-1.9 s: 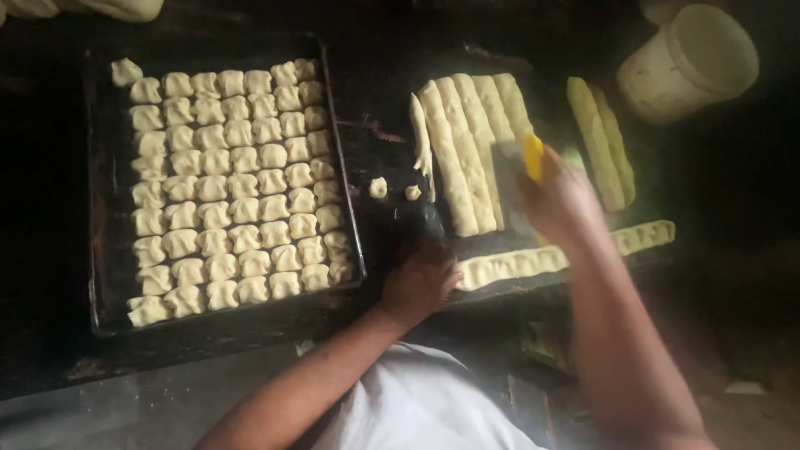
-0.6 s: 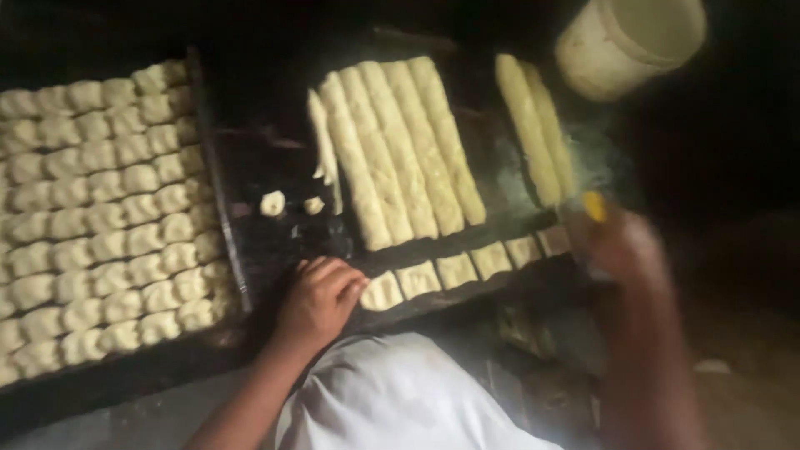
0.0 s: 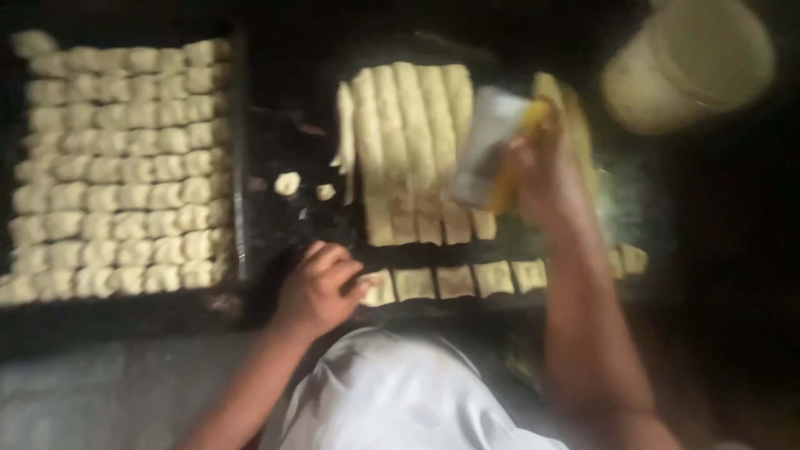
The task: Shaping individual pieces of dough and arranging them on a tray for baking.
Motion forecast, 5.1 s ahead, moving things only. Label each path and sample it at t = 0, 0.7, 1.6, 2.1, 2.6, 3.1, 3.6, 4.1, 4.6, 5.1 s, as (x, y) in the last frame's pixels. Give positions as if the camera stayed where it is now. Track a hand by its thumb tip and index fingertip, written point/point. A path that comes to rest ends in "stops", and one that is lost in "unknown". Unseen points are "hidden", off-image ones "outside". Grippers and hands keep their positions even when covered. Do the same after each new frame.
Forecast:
dough scraper with yellow handle: (498, 150) (409, 163) stops
square dough piece: (378, 288) (335, 279) (273, 251) (332, 276) (338, 283) (327, 282) (320, 262) outside outside (40, 43)
left hand: (370, 280)/(357, 268) (326, 287)/(326, 272) (260, 261)/(279, 252) (308, 307)/(302, 308) (323, 298)/(344, 274) (313, 287)/(327, 276) (154, 280)/(154, 256) outside outside outside
right hand: (518, 147)/(546, 107) (332, 250)/(327, 231) (275, 290)/(264, 263) (332, 276)/(328, 260) (349, 302)/(338, 297) (343, 286)/(303, 264) (314, 258)/(316, 240) outside outside (147, 17)/(148, 3)

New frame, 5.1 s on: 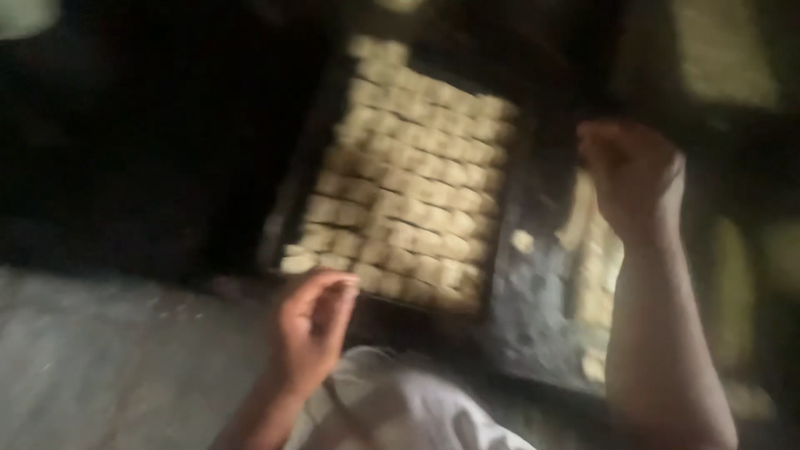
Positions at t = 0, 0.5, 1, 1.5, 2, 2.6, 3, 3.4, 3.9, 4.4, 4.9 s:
square dough piece: (594, 366) (603, 395) (506, 310) (563, 344) (584, 360) (568, 341) (513, 325) (497, 154) (423, 104) stops
square dough piece: (657, 420) (657, 420) (657, 420) (657, 420) (657, 420) (657, 420) (657, 420) hidden hidden hidden (632, 420)
left hand: (351, 291)/(354, 285) (559, 373)/(562, 356) (501, 315)/(500, 306) (569, 360)/(564, 353) (582, 360)/(579, 357) (565, 352)/(576, 331) (520, 343)/(521, 326) (383, 309)/(390, 292) (340, 320)/(346, 315) (373, 310)/(372, 308) (534, 367)/(532, 360)
right hand: (589, 140)/(587, 130) (611, 409)/(611, 390) (534, 278)/(533, 266) (568, 347)/(561, 330) (587, 347)/(586, 343) (568, 386)/(590, 361) (537, 344)/(526, 323) (543, 135)/(544, 146) (454, 89)/(458, 89) (540, 103)/(539, 95) (632, 432)/(648, 421)

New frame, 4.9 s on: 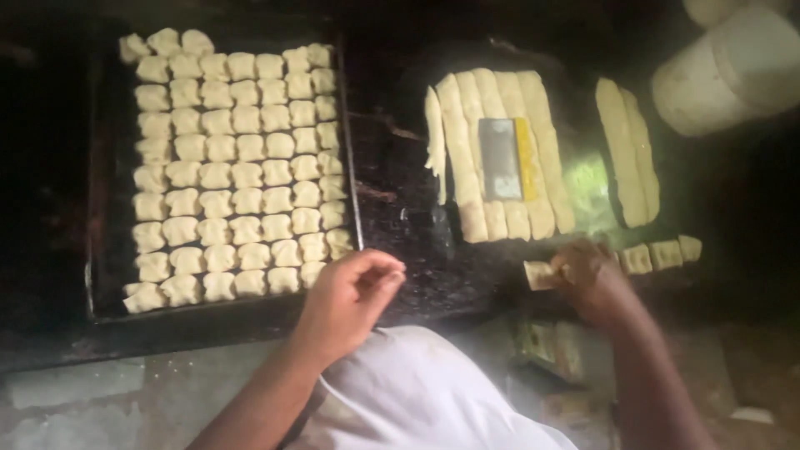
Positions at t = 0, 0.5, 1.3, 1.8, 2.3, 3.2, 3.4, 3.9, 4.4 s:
square dough piece: (540, 274) (385, 240) (423, 262) (435, 265) (445, 272) (416, 256) (416, 259) (423, 266) (410, 263)
left hand: (399, 279)/(399, 272) (386, 231)/(387, 218) (429, 281)/(436, 263) (430, 274)/(446, 258) (450, 301)/(433, 305) (414, 281)/(391, 232) (415, 276)/(430, 255) (409, 279)/(403, 282) (306, 270)/(294, 238)
right hand: (553, 281)/(564, 264) (455, 201)/(443, 193) (433, 252)/(435, 236) (444, 301)/(451, 277) (457, 280)/(449, 264) (419, 264)/(420, 253) (434, 279)/(432, 275) (428, 270)/(414, 253) (418, 250)/(417, 239)

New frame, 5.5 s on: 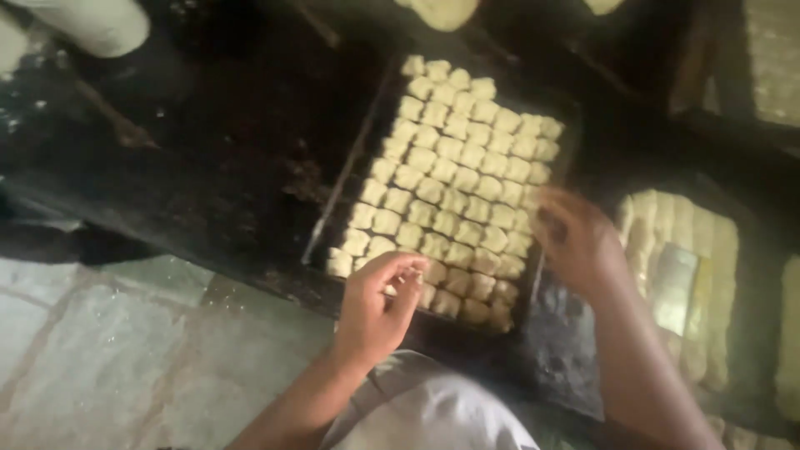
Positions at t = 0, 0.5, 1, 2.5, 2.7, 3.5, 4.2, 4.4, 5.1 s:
square dough piece: (712, 427) (712, 427) (570, 368) (593, 348) (591, 358) (593, 355) (555, 325) (546, 317) (593, 103)
left hand: (418, 276)/(425, 260) (559, 333)/(569, 322) (591, 376)/(592, 364) (597, 363)/(618, 362) (605, 364)/(607, 347) (609, 375)/(619, 364) (569, 331)/(572, 318) (555, 326)/(560, 317) (419, 299)/(413, 252)
right hand: (534, 223)/(537, 196) (764, 446)/(761, 424) (618, 395)/(613, 382) (604, 398)/(635, 373) (598, 408)/(614, 395) (600, 403)/(620, 391) (575, 378)/(603, 331) (562, 361)/(575, 356) (580, 122)/(603, 106)

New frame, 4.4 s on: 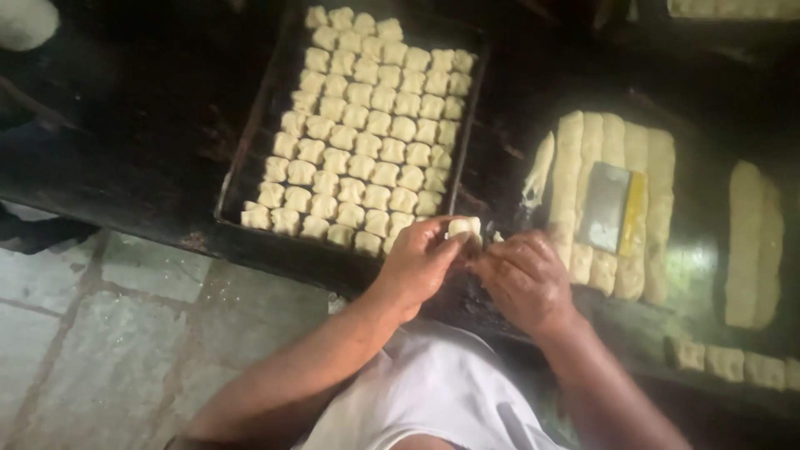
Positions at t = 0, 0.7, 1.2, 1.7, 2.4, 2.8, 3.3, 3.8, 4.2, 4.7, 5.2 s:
square dough piece: (464, 231) outside (428, 31) (414, 27) stops
square dough piece: (689, 355) hidden hidden hidden (630, 360) (490, 279) (432, 245) (486, 227) (511, 226) (526, 270) (513, 267)
thin dough scrap strip: (540, 167) (540, 167) (540, 167) (540, 167) (540, 167) (540, 167) (563, 134) (518, 189) (480, 238) stops
left hand: (467, 236)/(476, 228) (313, 219)/(303, 173) (289, 221)/(289, 201) (327, 226)/(334, 220) (532, 317)/(538, 296) (480, 283)/(486, 275) (435, 258)/(434, 241) (484, 225)/(489, 208) (515, 220)/(518, 217) (531, 282)/(532, 281) (505, 264)/(506, 262)
right hand: (476, 269)/(481, 259) (444, 5)/outside (433, 21)/(438, 20) (532, 72)/(540, 57) (633, 375)/(643, 361) (510, 244)/(511, 222) (548, 170)/(545, 162) (490, 272)/(488, 261) (515, 323)/(502, 304) (548, 270)/(548, 253) (526, 243)/(523, 226)

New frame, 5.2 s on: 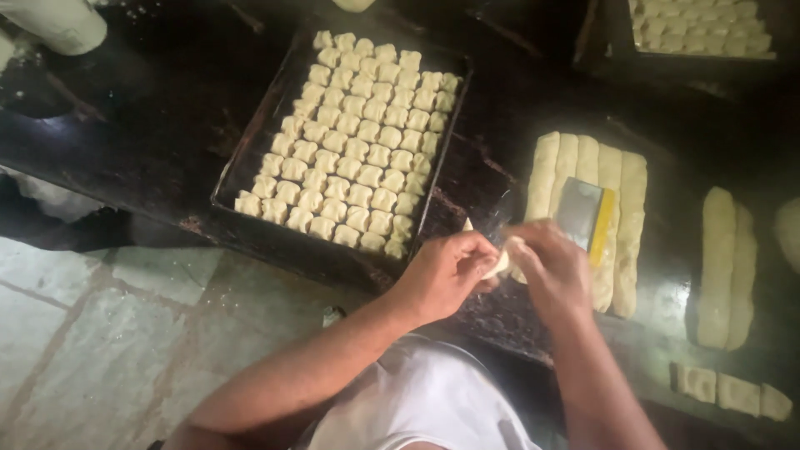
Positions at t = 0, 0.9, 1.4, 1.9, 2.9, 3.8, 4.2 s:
square dough piece: (499, 262) (403, 218) (394, 69) (429, 61) (447, 71) stops
square dough piece: (696, 382) (696, 382) (696, 382) (696, 382) (696, 382) (503, 314) (512, 299)
left hand: (491, 260)/(493, 260) (383, 212)/(395, 213) (287, 209)/(287, 175) (271, 207)/(278, 199) (437, 265)/(443, 257) (512, 301)/(527, 304) (512, 307)/(502, 304)
right hand: (513, 248)/(511, 233) (423, 226)/(419, 221) (421, 74)/(421, 61) (454, 63)/(447, 59) (750, 365)/(740, 344) (508, 347)/(528, 310) (529, 297)/(521, 278)

